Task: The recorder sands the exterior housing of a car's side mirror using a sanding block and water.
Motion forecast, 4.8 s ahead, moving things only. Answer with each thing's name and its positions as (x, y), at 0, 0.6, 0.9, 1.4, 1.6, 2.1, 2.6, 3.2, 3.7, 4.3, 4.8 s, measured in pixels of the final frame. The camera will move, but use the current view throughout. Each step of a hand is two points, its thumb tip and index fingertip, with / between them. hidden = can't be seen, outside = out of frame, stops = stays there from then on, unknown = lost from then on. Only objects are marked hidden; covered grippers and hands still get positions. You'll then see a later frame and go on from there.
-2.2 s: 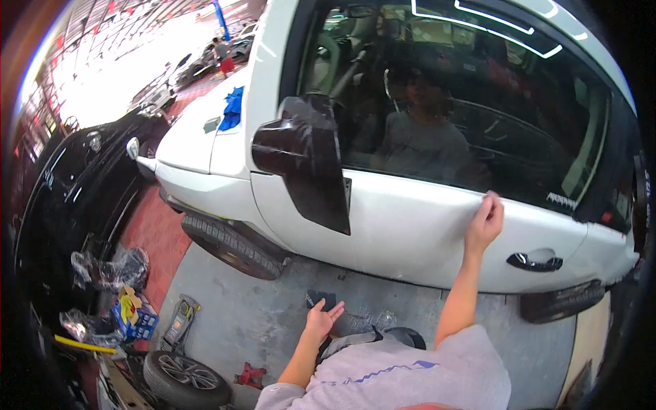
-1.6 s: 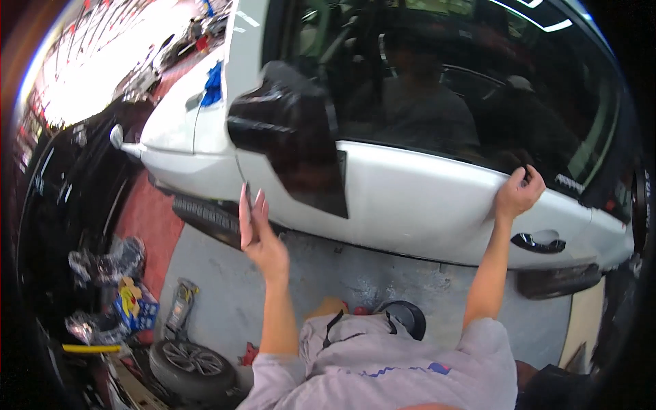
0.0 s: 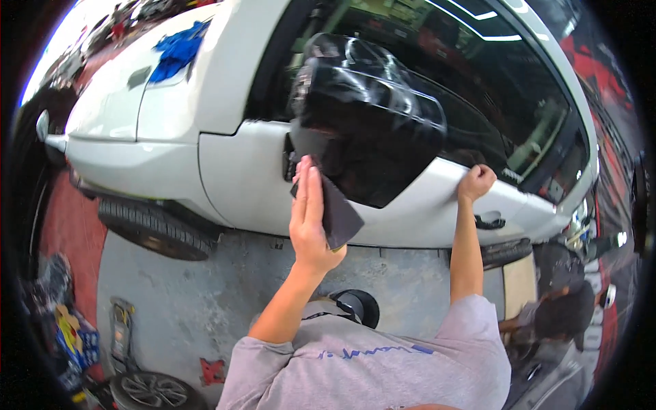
dark sandpaper with yellow sanding block: (336, 213) (335, 233) (352, 192) (332, 172) (283, 227) (347, 275) (348, 273) (353, 277) (365, 294) (380, 320) (370, 318)
left hand: (327, 208)/(310, 163) (352, 219)/(314, 191) (354, 179)/(326, 144) (345, 184)/(317, 138) (315, 243)/(268, 183) (344, 277)/(338, 275) (347, 299)/(342, 269) (291, 38)/(283, 24) (283, 40)/(276, 28) (319, 53)/(315, 42) (293, 43)/(292, 31)
right hand: (477, 167)/(477, 166) (473, 168)/(474, 168) (463, 164)/(465, 164) (466, 166)/(468, 167) (467, 166)/(469, 166) (358, 262)/(373, 248) (323, 287)/(321, 275) (351, 282)/(345, 290) (365, 296)/(356, 303) (376, 323)/(373, 318) (369, 323)/(363, 315)

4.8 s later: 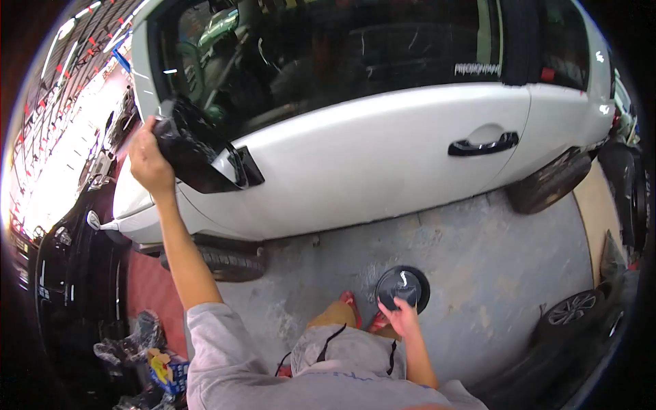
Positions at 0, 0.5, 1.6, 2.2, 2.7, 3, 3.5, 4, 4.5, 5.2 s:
dark sandpaper with yellow sanding block: (397, 296) (407, 298) (407, 308) (226, 110) (169, 130) (172, 115) (175, 99) (160, 135) (210, 156) (183, 143)
left hand: (143, 135)/(150, 121) (182, 103)/(172, 89) (134, 154)/(136, 138) (268, 186)/(260, 164) (283, 272)/(285, 271) (291, 288)/(294, 287) (301, 278)/(308, 273) (299, 289)/(306, 284) (285, 281)/(289, 273) (282, 303)/(283, 293)
right hand: (395, 302)/(390, 293) (407, 300)/(406, 300) (411, 308)/(400, 305) (221, 112)/(217, 116) (187, 143)/(162, 118) (175, 134)/(167, 104) (169, 113)/(186, 93) (160, 133)/(171, 109) (219, 173)/(206, 124) (194, 161)/(193, 111)

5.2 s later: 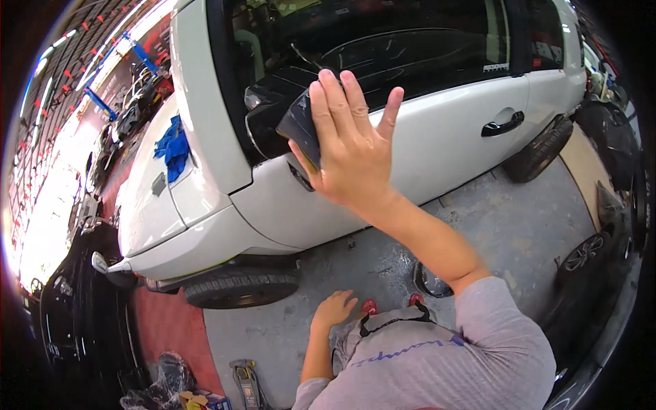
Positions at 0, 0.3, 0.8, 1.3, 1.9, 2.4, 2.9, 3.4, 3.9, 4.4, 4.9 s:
dark sandpaper with yellow sanding block: (301, 128) (305, 107) (277, 77) (280, 163) (280, 146) (363, 151) (365, 151) (344, 154) (377, 173) (332, 193) (331, 193)
left hand: (355, 303)/(350, 294) (355, 310)/(349, 303) (351, 306)/(346, 300) (353, 309)/(348, 301) (348, 309)/(348, 307) (349, 308)/(351, 307) (354, 306)/(357, 307) (349, 305)/(351, 306) (341, 310)/(342, 311) (353, 314)/(354, 313) (344, 319)/(346, 319)
right hand: (310, 150)/(324, 91) (299, 117)/(304, 89) (270, 90)/(283, 83) (301, 150)/(267, 121) (301, 146)/(265, 112) (372, 127)/(322, 116) (364, 123)/(318, 124) (355, 131)/(310, 133) (382, 147)/(344, 142) (348, 183)/(315, 163) (328, 181)/(307, 161)

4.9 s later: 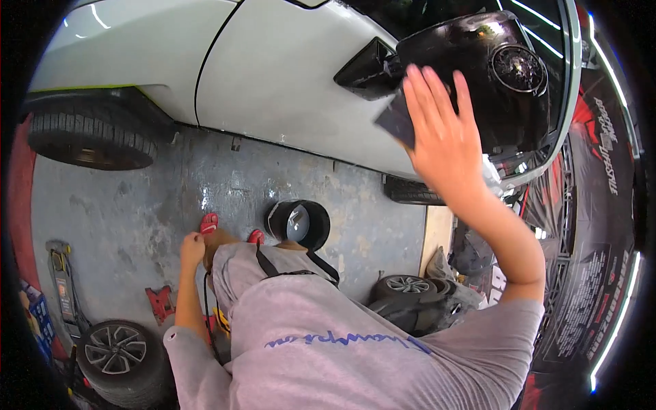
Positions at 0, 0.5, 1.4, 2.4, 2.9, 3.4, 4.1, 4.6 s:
dark sandpaper with yellow sanding block: (397, 119) (371, 58) (415, 145) (456, 110) (492, 84) (491, 71) (429, 125) (405, 104)
left hand: (204, 233)/(204, 233) (201, 220)/(201, 221) (172, 213)/(172, 212) (143, 249)/(145, 253) (145, 251)/(147, 252) (180, 180)/(179, 179) (576, 69)/(545, 70) (581, 81)/(542, 68)
right hand: (410, 110)/(410, 71) (387, 76)/(403, 40) (415, 146)/(441, 115) (432, 96)/(490, 122) (471, 90)/(523, 100) (451, 90)/(507, 94) (430, 97)/(439, 130) (419, 78)/(415, 103)

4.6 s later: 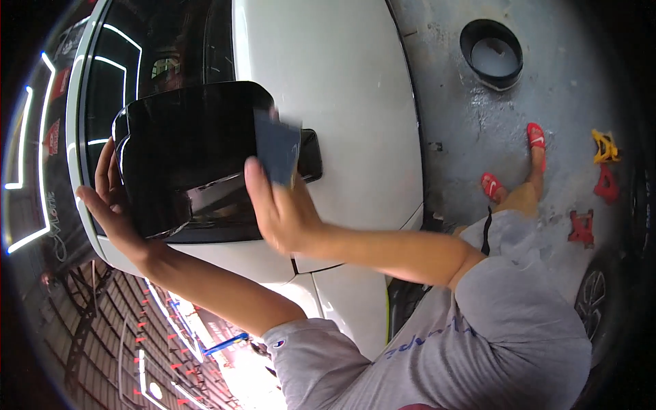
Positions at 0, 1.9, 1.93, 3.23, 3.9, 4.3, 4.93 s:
dark sandpaper with yellow sanding block: (278, 149) (268, 141) (270, 139) (276, 160) (231, 138) (271, 143) (331, 120)
left hand: (74, 193)/(108, 143) (76, 215)/(93, 160) (76, 216)/(93, 160) (80, 219)/(95, 171) (82, 213)/(102, 166) (84, 203)/(103, 156) (88, 158)/(112, 122)
right hand: (248, 183)/(268, 133) (264, 182)/(264, 121) (259, 178)/(262, 117) (272, 184)/(268, 124) (262, 182)/(244, 121) (270, 175)/(248, 116) (317, 133)/(297, 85)

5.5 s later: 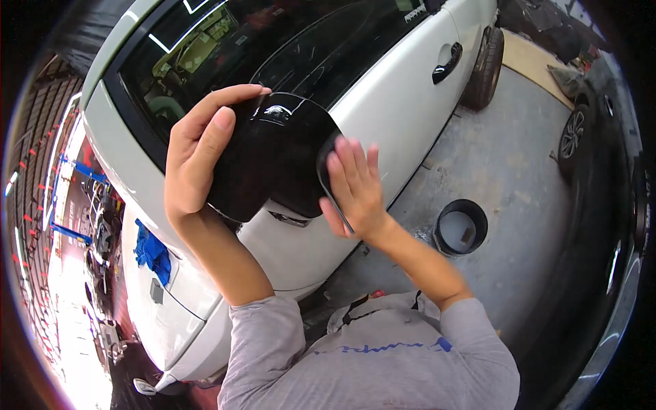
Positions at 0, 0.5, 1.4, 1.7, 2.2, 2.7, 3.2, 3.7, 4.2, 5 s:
dark sandpaper with yellow sanding block: (328, 179) (307, 133) (488, 105) (466, 109) (421, 119) (365, 135) (335, 251) (324, 256) (282, 222) (268, 205)
left hand: (229, 107)/(258, 88) (197, 101)/(222, 83) (277, 171)/(245, 154) (284, 146)/(256, 128) (304, 106)/(283, 89) (361, 208)/(297, 179) (315, 274)/(343, 263) (318, 270)/(327, 251) (295, 215)/(247, 193) (281, 213)/(243, 164)
right hand: (320, 197)/(329, 149) (319, 166)/(311, 109) (437, 116)/(435, 98) (380, 130)/(383, 105) (236, 116)/(248, 79) (371, 198)/(375, 166) (357, 271)/(339, 246) (341, 261)/(337, 253) (210, 61)/(214, 36) (233, 71)/(245, 60)

